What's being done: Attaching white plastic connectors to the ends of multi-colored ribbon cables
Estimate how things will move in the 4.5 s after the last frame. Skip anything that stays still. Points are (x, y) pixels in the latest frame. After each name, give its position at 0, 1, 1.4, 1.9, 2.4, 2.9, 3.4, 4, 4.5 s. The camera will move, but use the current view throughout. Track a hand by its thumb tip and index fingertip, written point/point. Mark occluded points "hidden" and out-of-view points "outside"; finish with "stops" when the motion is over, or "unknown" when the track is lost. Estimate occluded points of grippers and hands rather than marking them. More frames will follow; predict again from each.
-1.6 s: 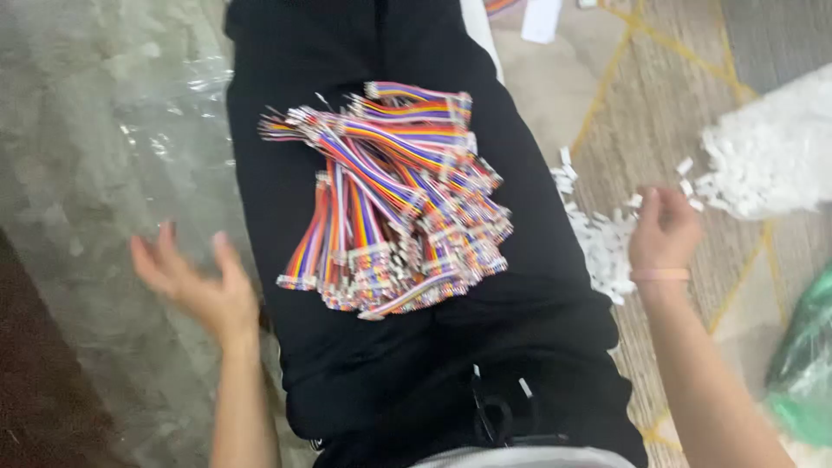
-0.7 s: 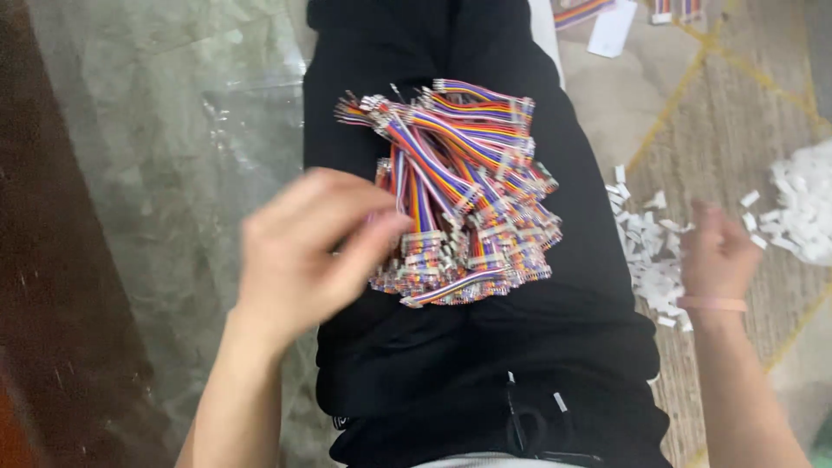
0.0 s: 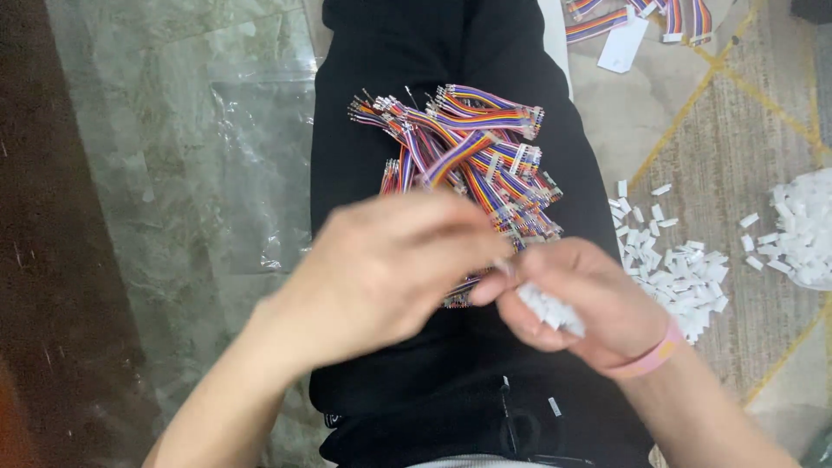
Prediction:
handful of white plastic connectors: (550, 309) (541, 300) (592, 284) (587, 240) (548, 275) (549, 280) (551, 278) (558, 287) (571, 284)
multi-colored ribbon cable: (455, 159) (478, 218) (482, 287) (498, 248) (481, 254) (480, 260) (491, 290) (485, 285) (489, 296)
white plastic connector: hidden hidden hidden hidden hidden hidden (518, 256) (501, 275) (514, 285)
left hand: (464, 260)/(491, 243) (485, 256)/(494, 275) (500, 270)/(521, 274) (502, 267)/(502, 265) (466, 266)/(489, 262) (471, 277)/(489, 271) (471, 302)/(492, 295) (470, 297)/(488, 297) (476, 301)/(474, 318)
right hand: (539, 250)/(492, 290) (491, 298)/(477, 292) (554, 252)/(532, 237) (518, 235)/(513, 228) (540, 240)/(504, 231) (514, 252)/(491, 244) (516, 269)/(502, 248) (514, 291)/(489, 266) (530, 297)/(506, 272)

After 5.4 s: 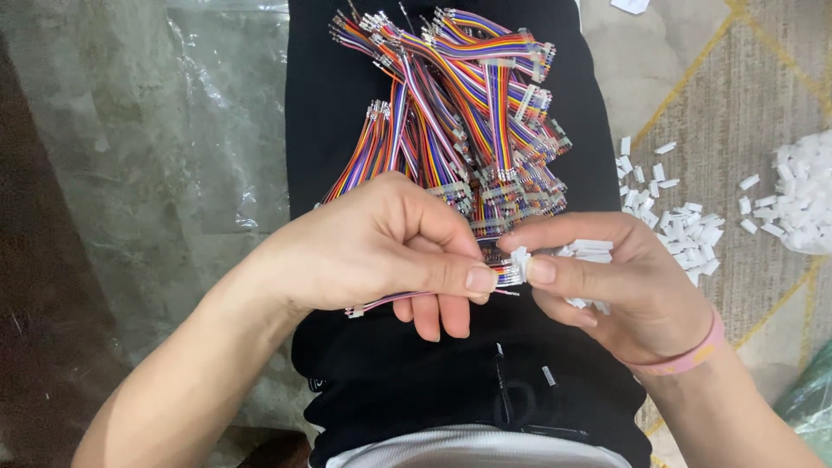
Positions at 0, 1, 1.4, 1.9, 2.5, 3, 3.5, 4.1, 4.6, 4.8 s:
handful of white plastic connectors: (585, 264) (580, 264) (573, 265) (568, 267) (562, 268) (566, 261) (568, 261) (559, 255) (552, 257) (548, 259)
multi-colored ribbon cable: (497, 274) (491, 268) (491, 267) (488, 269) (490, 276) (486, 260) (491, 256) (488, 251) (481, 249) (479, 249)
white plastic connector: (520, 264) (515, 263) (513, 262) (509, 267) (513, 274) (505, 258) (510, 257) (505, 249) (497, 251) (494, 251)
left hand: (482, 281)/(475, 301) (483, 278)/(467, 300) (482, 276)/(468, 297) (475, 278)/(462, 298) (479, 284)/(462, 306) (477, 266)/(455, 293) (483, 268)/(465, 293) (473, 266)/(453, 300) (462, 258)/(431, 274) (462, 258)/(433, 275)
right hand: (541, 276)/(514, 247) (535, 275)/(516, 249) (531, 275)/(515, 250) (525, 282)/(511, 258) (531, 283)/(512, 262) (515, 273)/(511, 253) (520, 271)/(514, 253) (511, 264)/(506, 247) (501, 268)/(499, 246) (501, 268)/(498, 249)

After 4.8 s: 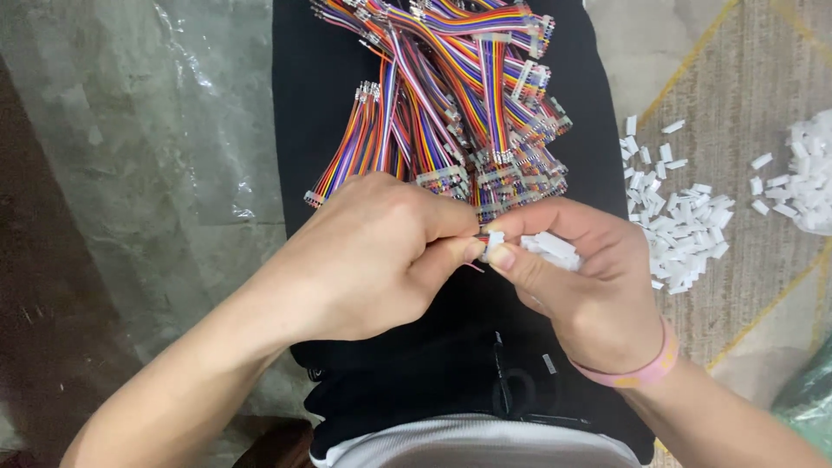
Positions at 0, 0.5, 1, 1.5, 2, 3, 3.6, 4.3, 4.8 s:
handful of white plastic connectors: (551, 251) (588, 265) (588, 260) (589, 258) (580, 247) (636, 223) (571, 249) (409, 305) (469, 285)
multi-colored ribbon cable: (478, 241) (488, 227) (498, 227) (497, 224) (496, 224) (207, 98) (248, 124) stops
multi-colored ribbon cable: (342, 148) (342, 148) (342, 148) (342, 148) (342, 148) (342, 148) (342, 159) (340, 177) (399, 205)
white plastic connector: (494, 243) (524, 220) (519, 223) (520, 223) (514, 224) (213, 55) (241, 86) stops
left hand: (460, 250)/(430, 269) (508, 255)/(518, 236) (498, 257)/(490, 263) (493, 258)/(481, 263) (493, 259)/(480, 265) (225, 109)/(210, 80) (313, 176)/(311, 182) (340, 198)/(323, 225) (359, 248)/(410, 222)
right hand: (502, 260)/(500, 240) (545, 225)/(522, 202) (542, 232)/(526, 208) (543, 232)/(527, 208) (533, 236)/(521, 212) (673, 135)/(590, 152) (549, 191)/(507, 184) (374, 247)/(358, 279) (418, 287)/(392, 283)

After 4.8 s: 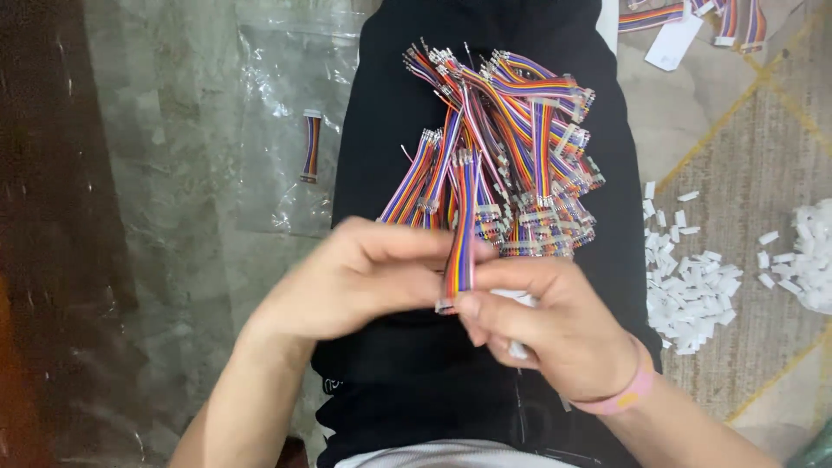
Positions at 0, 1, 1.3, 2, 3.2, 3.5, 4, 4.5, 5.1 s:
handful of white plastic connectors: (517, 312) (613, 307) (599, 307) (584, 295) (589, 294) (619, 294) (615, 295) (612, 292) (605, 287)
multi-colored ribbon cable: (462, 234) (493, 292) (510, 306) (529, 249) (548, 291) (538, 287) (536, 284) (533, 280) (524, 285)
white plastic connector: hidden hidden hidden hidden (541, 268) (559, 278) (555, 281) (552, 281) (544, 286)
left hand: (433, 267)/(473, 249) (517, 276)/(541, 273) (536, 296)/(549, 300) (524, 266)/(529, 280) (544, 301)/(530, 328) (533, 299)/(520, 322) (529, 297)/(514, 320) (526, 295)/(512, 313) (520, 300)/(509, 316)
right hand: (471, 308)/(444, 302) (575, 277)/(560, 263) (569, 262)/(538, 247) (567, 227)/(533, 234) (558, 272)/(538, 263) (578, 290)/(551, 264) (577, 293)/(548, 269) (573, 291)/(547, 267) (561, 294)/(540, 273)

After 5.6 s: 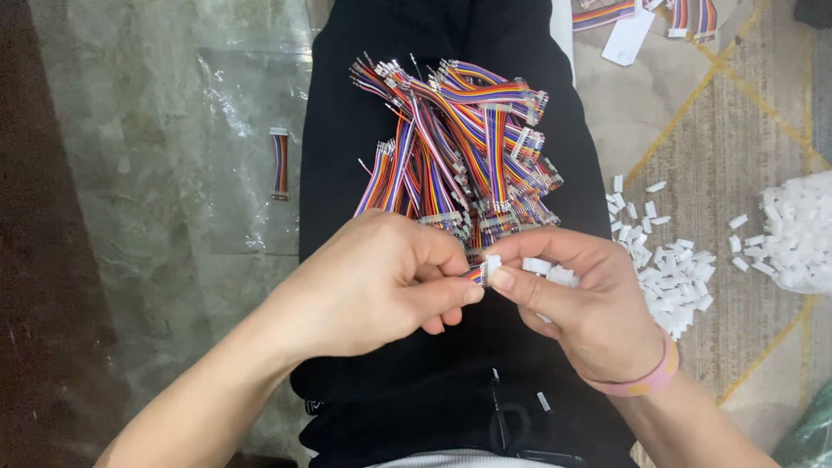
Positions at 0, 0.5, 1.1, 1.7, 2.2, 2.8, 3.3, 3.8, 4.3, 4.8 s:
handful of white plastic connectors: (551, 274) (549, 282) (557, 276) (566, 269) (563, 269) (559, 266) (600, 260) (590, 259) (593, 266) (584, 281)
multi-colored ribbon cable: (473, 274) (475, 282) (490, 283) (507, 282) (509, 273) (500, 269) (555, 256) (545, 236) (470, 168) (396, 171)
multi-colored ribbon cable: hidden hidden hidden hidden hidden hidden hidden hidden (474, 287) (449, 288)
white plastic connector: (493, 268) (490, 278) (499, 267) (507, 263) (506, 258) (502, 258) (543, 239) (536, 227) (484, 161) hidden
left hand: (467, 294)/(457, 313) (463, 292)/(452, 316) (468, 297)/(454, 334) (481, 288)/(471, 317) (479, 287)/(464, 314) (472, 269)/(444, 284) (545, 267)/(534, 243) (524, 249)/(528, 231) (437, 180)/(441, 172) (306, 131)/(296, 108)
right hand: (505, 283)/(495, 262) (503, 291)/(491, 269) (510, 282)/(500, 260) (517, 280)/(510, 261) (515, 275)/(507, 256) (508, 275)/(501, 253) (552, 252)/(545, 230) (547, 241)/(539, 214) (555, 230)/(545, 214) (474, 286)/(466, 264)

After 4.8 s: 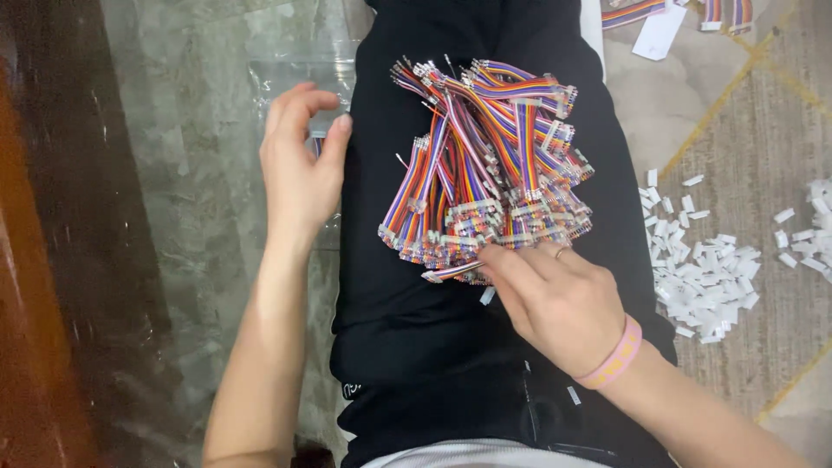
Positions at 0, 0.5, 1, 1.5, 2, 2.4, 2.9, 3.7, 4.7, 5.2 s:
handful of white plastic connectors: (597, 262) (589, 276) (597, 289) (583, 280) (619, 262) (605, 269) (595, 260) (598, 279) (598, 270) (596, 295)
multi-colored ribbon cable: (418, 146) (350, 147) stops
multi-colored ribbon cable: (468, 268) (493, 252) (570, 202) (517, 200) (533, 286) (548, 233) (529, 227) (547, 252) stops
left hand: (342, 129)/(334, 108) (413, 227)/(408, 205) (527, 258)/(527, 200) (534, 213)/(554, 211) (554, 269)/(573, 279) (555, 255)/(562, 264) (520, 241)/(538, 249) (532, 262)/(534, 286) (523, 265)/(534, 272) (526, 266)/(538, 273)
right hand: (493, 271)/(484, 248) (512, 271)/(508, 254) (554, 267)/(530, 263) (536, 278)/(524, 282) (567, 234)/(547, 224) (567, 215)/(551, 216) (581, 226)/(544, 184) (576, 242)/(536, 217) (576, 245)/(549, 193) (571, 258)/(546, 234)

